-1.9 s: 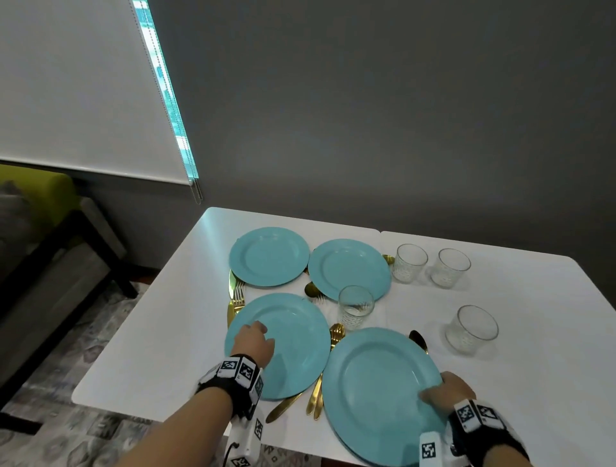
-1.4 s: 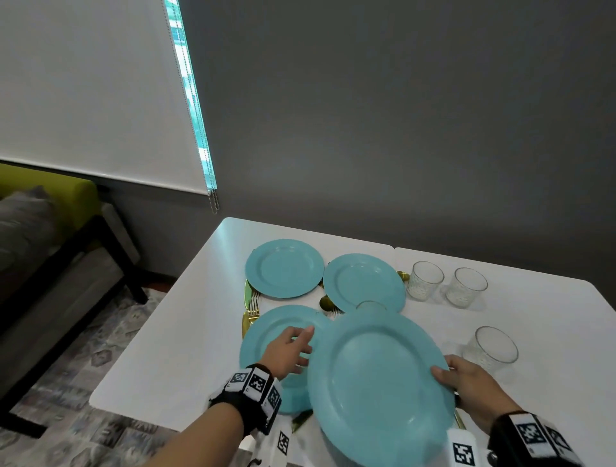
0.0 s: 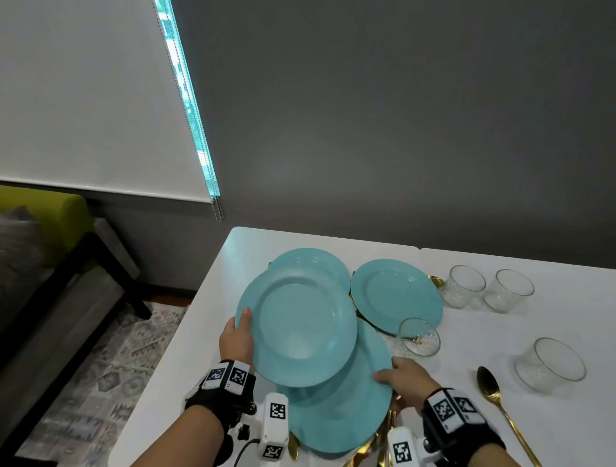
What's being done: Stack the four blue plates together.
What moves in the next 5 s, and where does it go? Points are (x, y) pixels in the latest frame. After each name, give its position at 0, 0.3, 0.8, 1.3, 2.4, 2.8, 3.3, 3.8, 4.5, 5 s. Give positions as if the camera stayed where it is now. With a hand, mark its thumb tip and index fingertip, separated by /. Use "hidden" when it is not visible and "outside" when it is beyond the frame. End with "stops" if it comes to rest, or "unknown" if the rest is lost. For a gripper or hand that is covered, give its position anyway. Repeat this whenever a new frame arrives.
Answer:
blue plate: (296, 326) (290, 292) (295, 288) hidden hidden hidden hidden hidden hidden hidden
blue plate: (337, 393) (377, 362) (363, 259) (314, 275) (304, 274) (288, 267) hidden hidden hidden hidden
blue plate: (397, 297) (397, 297) (397, 297) (397, 297) (397, 277) (391, 215) (289, 269) (243, 265) (248, 248) hidden
blue plate: (312, 262) (312, 262) (312, 262) (312, 262) (312, 262) (312, 262) (311, 270) (311, 277) (326, 202) (253, 252)
left hand: (248, 306)/(251, 312) (239, 290)/(240, 295) (264, 279)/(266, 288) (286, 263)/(281, 268) (275, 261)/(272, 266) (255, 251)/(255, 262) (260, 259)/(249, 263) (214, 266)/(206, 263) (207, 245)/(212, 248) (199, 251)/(208, 268)
right hand: (373, 374)/(376, 372) (404, 314)/(410, 318) (415, 236)/(410, 237) (384, 264)/(391, 268) (422, 281)/(425, 284) (426, 219)/(422, 220) (338, 259)/(334, 265) (333, 298)/(335, 299) (370, 207)/(363, 211) (296, 243)/(293, 243)

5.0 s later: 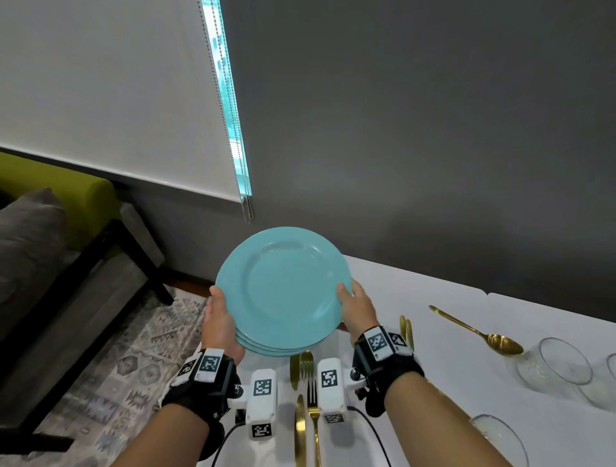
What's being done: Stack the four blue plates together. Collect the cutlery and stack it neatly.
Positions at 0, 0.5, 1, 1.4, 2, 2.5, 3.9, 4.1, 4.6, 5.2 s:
blue plate: (283, 288) (317, 279) (361, 297) (353, 296) stops
gold fork: (307, 362) (307, 362) (307, 362) (307, 362) (307, 362) (307, 341) (322, 355) (320, 353) (293, 318) (343, 331)
gold fork: (316, 426) (316, 426) (316, 426) (316, 426) (316, 426) hidden (370, 407) (367, 402) (374, 384) (342, 345)
left hand: (218, 284)/(229, 293) (251, 274)/(271, 279) (274, 291)/(285, 297) (282, 299)/(286, 303) (277, 303)/(280, 306) (267, 319)/(270, 321) (305, 346)/(306, 347) (302, 346)/(302, 347) (276, 312)/(278, 315) (336, 337)/(341, 343)
right hand: (339, 284)/(334, 280) (358, 282)/(359, 279) (388, 307)/(390, 309) (376, 326)/(377, 318) (327, 338)/(329, 340) (320, 349)/(321, 350) (375, 417)/(371, 414) (369, 418)/(367, 419) (369, 388)/(370, 389) (335, 336)/(340, 344)

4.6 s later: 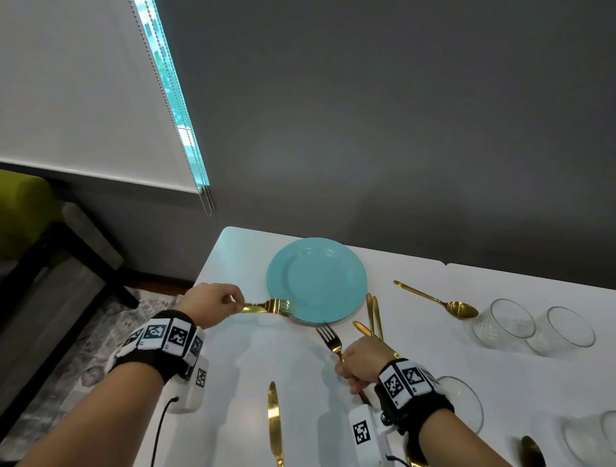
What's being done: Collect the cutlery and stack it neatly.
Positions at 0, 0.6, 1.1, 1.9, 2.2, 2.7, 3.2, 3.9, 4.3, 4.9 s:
gold fork: (254, 307) (304, 314) (283, 305) hidden hidden hidden hidden hidden hidden hidden
gold fork: (343, 362) (309, 328) (291, 309) hidden hidden hidden hidden hidden hidden hidden
gold spoon: (371, 318) (371, 318) (372, 327) (327, 333) (335, 333) (351, 332) hidden hidden hidden hidden
bunch of gold cutlery: hidden hidden hidden (311, 292) (319, 322) (335, 338) (364, 422) outside outside outside
left hand: (240, 303)/(242, 306) (303, 321)/(308, 327) (284, 319)/(291, 330) (310, 298)/(311, 307) (314, 328)/(313, 339) (339, 337)/(341, 346) (370, 424)/(373, 445) outside outside outside
right hand: (338, 366)/(339, 367) (302, 320)/(307, 327) (375, 331)/(380, 338) (341, 344)/(337, 339) (327, 343)/(317, 342) (399, 332)/(398, 329) outside outside outside outside

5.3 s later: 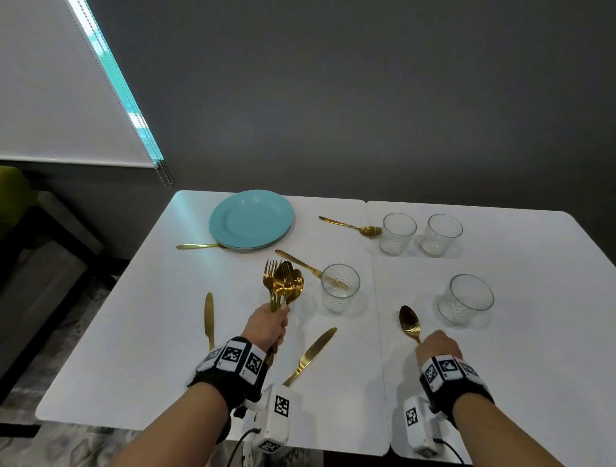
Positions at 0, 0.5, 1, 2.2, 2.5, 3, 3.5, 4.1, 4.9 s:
gold spoon: (420, 342) (321, 280) (269, 250) hidden hidden hidden hidden hidden hidden
gold spoon: (352, 227) (352, 227) (352, 227) (307, 202) (262, 241) hidden hidden hidden hidden
gold knife: (310, 356) (310, 356) (310, 356) (310, 356) (310, 356) (310, 356) (295, 373) (274, 356) (198, 309)
bunch of gold cutlery: (277, 302) (286, 270) (259, 232) (234, 228) (251, 237) (255, 302) (220, 325) (195, 322) (179, 312)
left hand: (285, 304)/(287, 317) (292, 266)/(299, 273) (261, 226)/(268, 234) (242, 225)/(242, 232) (256, 231)/(266, 240) (269, 296)/(269, 317) (232, 317)/(236, 332) (207, 319)/(206, 328) (189, 311)/(194, 319)
right hand: (423, 349)/(425, 354) (319, 272)/(322, 276) (271, 224)/(274, 229) (308, 198)/(306, 196) (258, 233)/(261, 237) (283, 300)/(292, 315) (283, 372)/(300, 372) (282, 355)/(284, 360) (193, 318)/(197, 320)

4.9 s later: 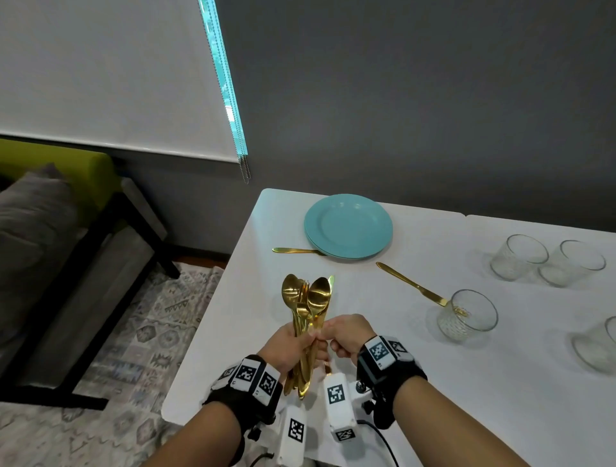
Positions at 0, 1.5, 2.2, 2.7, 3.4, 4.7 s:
gold knife: (322, 325) (323, 294) hidden hidden hidden hidden
gold knife: hidden (354, 317) (340, 270) hidden hidden hidden
gold knife: (422, 290) (422, 290) (422, 290) (402, 297) (389, 318) hidden
bunch of gold cutlery: (304, 327) (307, 308) (316, 298) (308, 297) (316, 304) (276, 285)
left hand: (317, 328)/(325, 339) (320, 315)/(320, 311) (326, 306)/(329, 304) (320, 305)/(320, 304) (327, 314)/(329, 314) (282, 291)/(284, 285)
right hand: (315, 334)/(321, 337) (353, 330)/(355, 334) (379, 284)/(381, 282) (389, 297)/(386, 296) (392, 330)/(390, 334) (315, 271)/(312, 273)

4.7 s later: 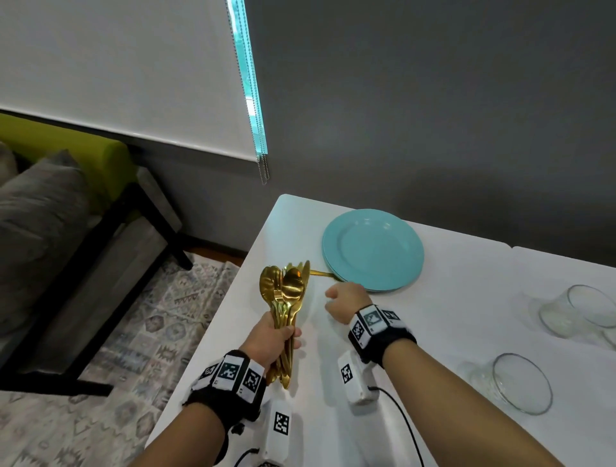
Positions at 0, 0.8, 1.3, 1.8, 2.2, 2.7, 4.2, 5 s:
gold knife: (333, 276) (357, 345) (386, 379) (347, 357) (331, 334) (318, 336) (310, 353) (318, 346)
bunch of gold cutlery: (283, 318) (284, 323) (316, 348) (325, 353) (312, 348) (296, 345) (296, 349) (291, 346)
left hand: (290, 326)/(293, 318) (292, 330)/(293, 325) (325, 358)/(330, 350) (333, 366)/(336, 362) (317, 361)/(318, 355) (300, 347)/(296, 351) (290, 351)/(284, 343) (283, 352)/(276, 344)
right hand: (330, 304)/(325, 304) (338, 336)/(345, 348) (389, 395)/(389, 394) (342, 372)/(340, 370) (321, 357)/(316, 356) (304, 350)/(300, 352) (300, 360)/(307, 364) (293, 342)/(294, 357)

